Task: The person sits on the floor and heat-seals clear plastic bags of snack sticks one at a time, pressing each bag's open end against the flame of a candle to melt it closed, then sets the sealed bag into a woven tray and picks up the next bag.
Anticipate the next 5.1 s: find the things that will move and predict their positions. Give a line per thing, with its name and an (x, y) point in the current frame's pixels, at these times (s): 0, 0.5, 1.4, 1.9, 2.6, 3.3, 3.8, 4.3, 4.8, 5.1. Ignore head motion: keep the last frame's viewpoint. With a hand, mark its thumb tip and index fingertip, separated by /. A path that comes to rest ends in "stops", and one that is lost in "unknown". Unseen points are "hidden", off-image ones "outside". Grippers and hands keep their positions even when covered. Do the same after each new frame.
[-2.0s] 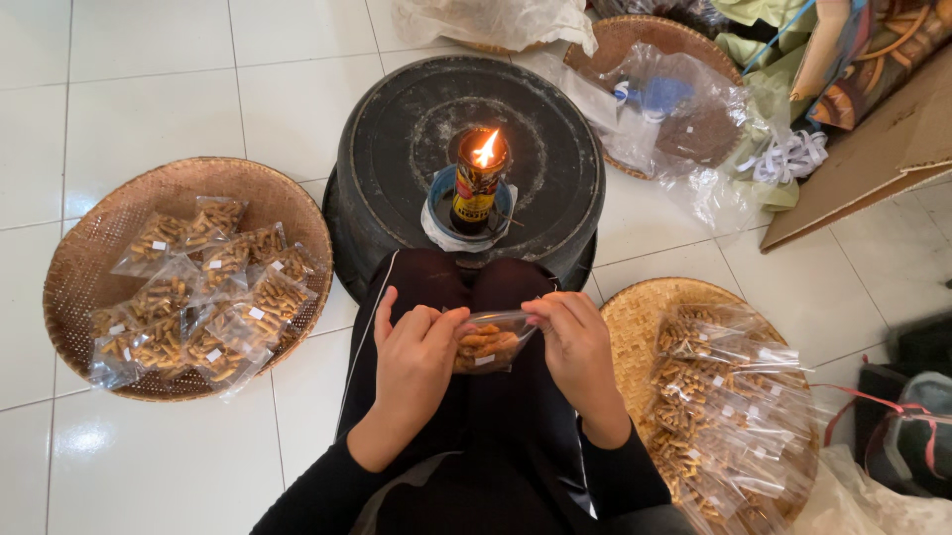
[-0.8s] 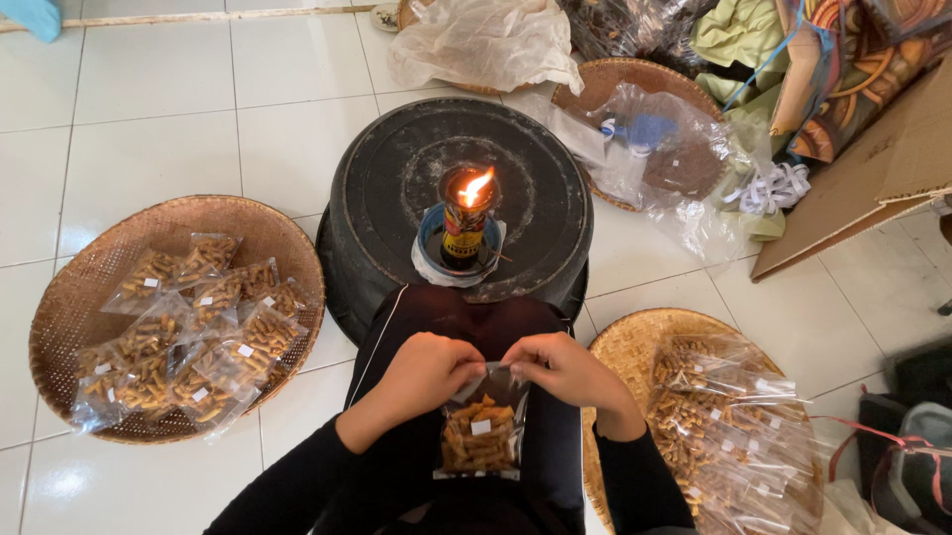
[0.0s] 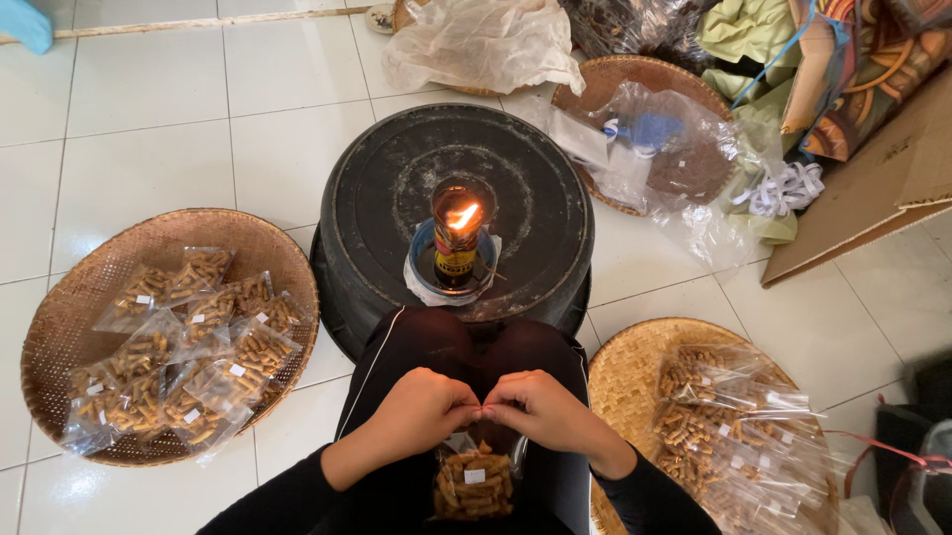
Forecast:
clear plastic bag of snack sticks: (476, 474) (479, 475) (480, 474) (474, 469) (480, 475) (479, 475) (464, 487) (475, 413) (471, 357) (456, 346)
left hand: (482, 415)/(472, 414) (488, 415)/(480, 415) (467, 428)/(477, 397) (475, 423)/(477, 426) (480, 433)/(480, 436) (442, 435)/(442, 440) (466, 460)/(462, 415) (461, 375)/(468, 367) (455, 289)/(454, 291) (442, 269)/(438, 273)
right hand: (486, 413)/(488, 414) (489, 415)/(496, 415) (504, 424)/(516, 423) (529, 404)/(541, 403) (507, 425)/(509, 425) (514, 427)/(516, 430) (489, 444)/(483, 441) (508, 334)/(505, 348) (487, 278)/(478, 279) (470, 267)/(464, 267)

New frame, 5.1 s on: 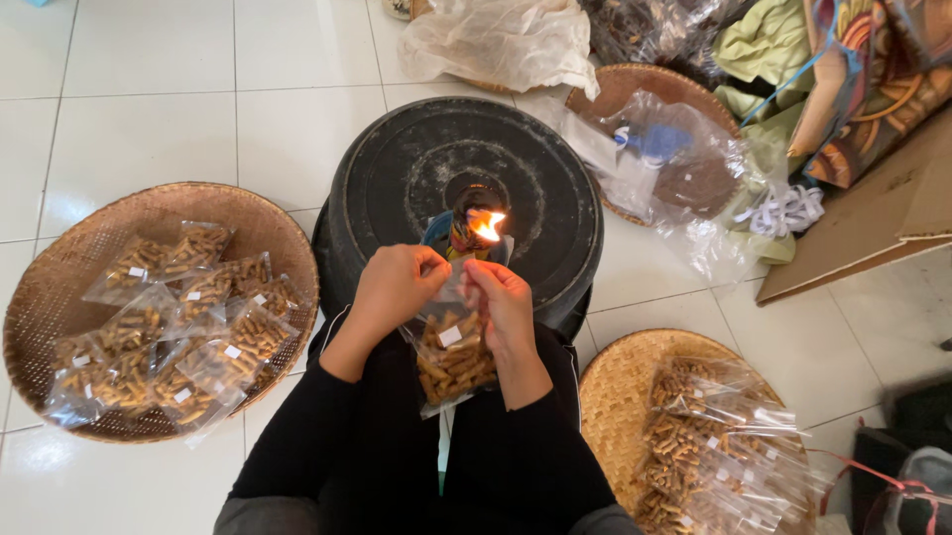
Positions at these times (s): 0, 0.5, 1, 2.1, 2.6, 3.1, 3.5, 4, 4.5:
clear plastic bag of snack sticks: (455, 343) (445, 332) (442, 328) (448, 323) (448, 319) (450, 317) (453, 314) (460, 308) (460, 309)
left hand: (448, 265)/(444, 268) (441, 251)/(438, 256) (444, 245)/(439, 250) (450, 246)/(446, 252) (448, 242)/(445, 249) (445, 241)/(448, 247) (449, 238)/(450, 243) (452, 235)/(450, 242) (445, 239)/(442, 248)
right hand: (474, 264)/(469, 264) (473, 255)/(467, 254) (474, 252)/(467, 249) (484, 250)/(478, 251) (486, 246)/(480, 249) (489, 242)/(483, 248) (491, 240)/(489, 247) (500, 239)/(497, 241) (494, 240)/(489, 239)

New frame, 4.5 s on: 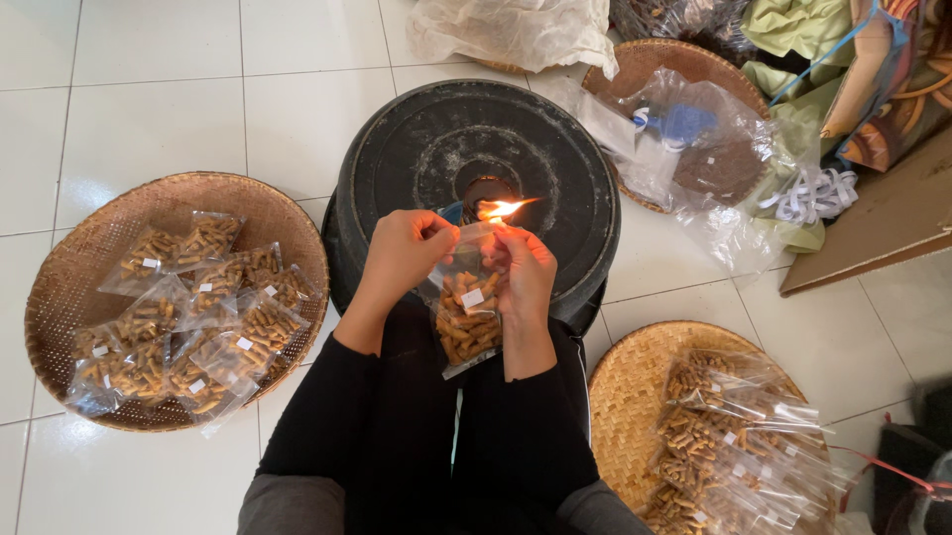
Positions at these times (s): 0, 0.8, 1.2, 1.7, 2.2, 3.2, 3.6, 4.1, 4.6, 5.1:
clear plastic bag of snack sticks: (470, 302) (476, 300) (474, 302) (472, 304) (478, 298) (491, 289) (495, 288) (500, 288) (511, 286) (515, 282)
left hand: (454, 230)/(451, 240) (456, 227)/(455, 240) (453, 230)/(451, 241) (445, 234)/(446, 245) (452, 231)/(452, 241) (457, 229)/(459, 237) (458, 229)/(461, 236) (460, 232)/(465, 238) (465, 231)/(471, 237) (472, 229)/(477, 234)
right hand: (505, 230)/(500, 229) (515, 226)/(513, 231) (512, 227)/(508, 230) (505, 231)/(501, 231) (518, 224)/(516, 228) (533, 219)/(532, 225) (538, 218)/(538, 225) (546, 219)/(546, 225) (558, 221)/(556, 225) (564, 219)/(562, 225)

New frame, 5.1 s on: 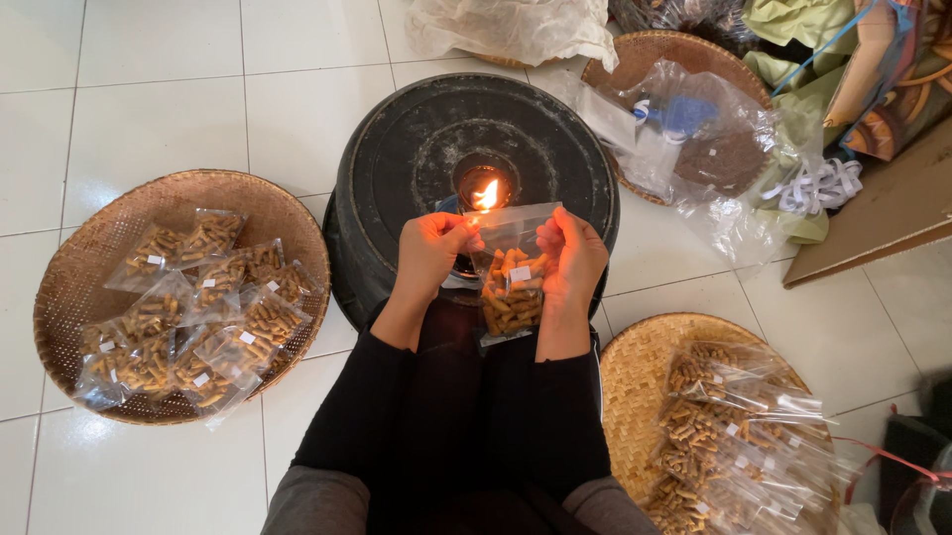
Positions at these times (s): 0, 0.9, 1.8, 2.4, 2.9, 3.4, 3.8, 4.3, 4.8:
clear plastic bag of snack sticks: (515, 275) (538, 276) (535, 273) (525, 270) (519, 269) (509, 271) (499, 275) (485, 278) (476, 281)
left hand: (471, 222)/(476, 227) (496, 222)/(499, 231) (489, 221)/(495, 227) (477, 221)/(483, 225) (470, 223)/(475, 227) (459, 226)/(462, 230) (447, 230)/(450, 235) (429, 234)/(434, 241) (419, 238)/(423, 244)
right hand: (564, 211)/(561, 217) (591, 213)/(589, 216) (586, 210)/(584, 214) (576, 206)/(574, 210) (567, 205)/(566, 211) (556, 204)/(555, 209) (544, 205)/(543, 212) (529, 210)/(527, 213) (522, 216)/(518, 215)

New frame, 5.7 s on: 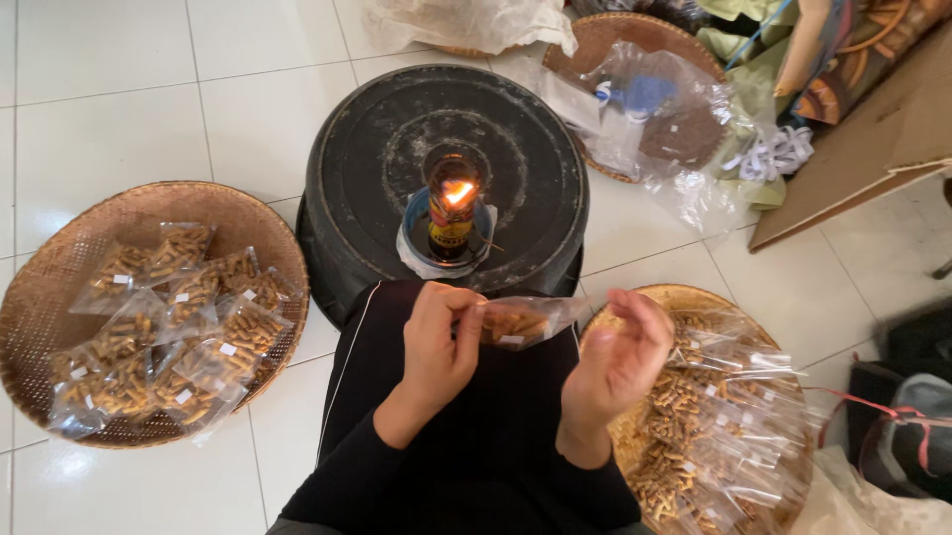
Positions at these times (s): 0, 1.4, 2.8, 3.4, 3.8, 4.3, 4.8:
clear plastic bag of snack sticks: (521, 321) (468, 349) (476, 269) (477, 265) (484, 263) (497, 263) (495, 262)
left hand: (478, 303)/(474, 302) (444, 312)/(450, 304) (441, 214)/(448, 217) (441, 212)/(448, 219) (450, 210)/(457, 216) (464, 208)/(472, 210) (458, 210)/(466, 214)
right hand: (606, 322)/(635, 297) (521, 307)/(511, 279) (506, 214)/(499, 214) (507, 208)/(501, 211) (515, 206)/(509, 210) (530, 209)/(523, 210) (526, 205)/(520, 207)

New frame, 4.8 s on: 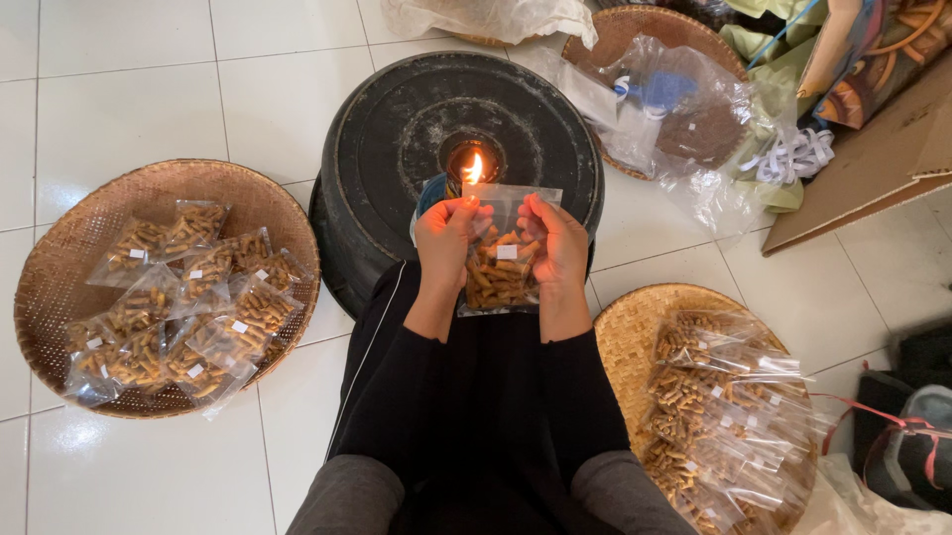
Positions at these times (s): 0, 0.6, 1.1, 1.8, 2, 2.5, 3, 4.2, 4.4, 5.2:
clear plastic bag of snack sticks: (504, 253) (496, 250) (514, 250) (465, 249) (452, 254) (458, 286) (450, 296) (417, 335) (359, 325) (233, 312)
left hand: (470, 199)/(477, 203) (459, 199)/(466, 201) (477, 197)/(488, 201) (418, 203)/(426, 208) (403, 208)/(412, 214) (418, 278)/(419, 278) (425, 281)/(423, 281) (387, 336)/(389, 318) (297, 300)/(293, 298) (306, 286)/(296, 288)
right hand: (538, 198)/(532, 199) (526, 191)/(522, 193) (545, 191)/(541, 193) (485, 186)/(479, 184) (471, 188)/(465, 189) (478, 296)/(528, 270) (483, 284)/(460, 251) (446, 316)/(451, 288) (495, 319)/(510, 285) (654, 429)/(660, 431)

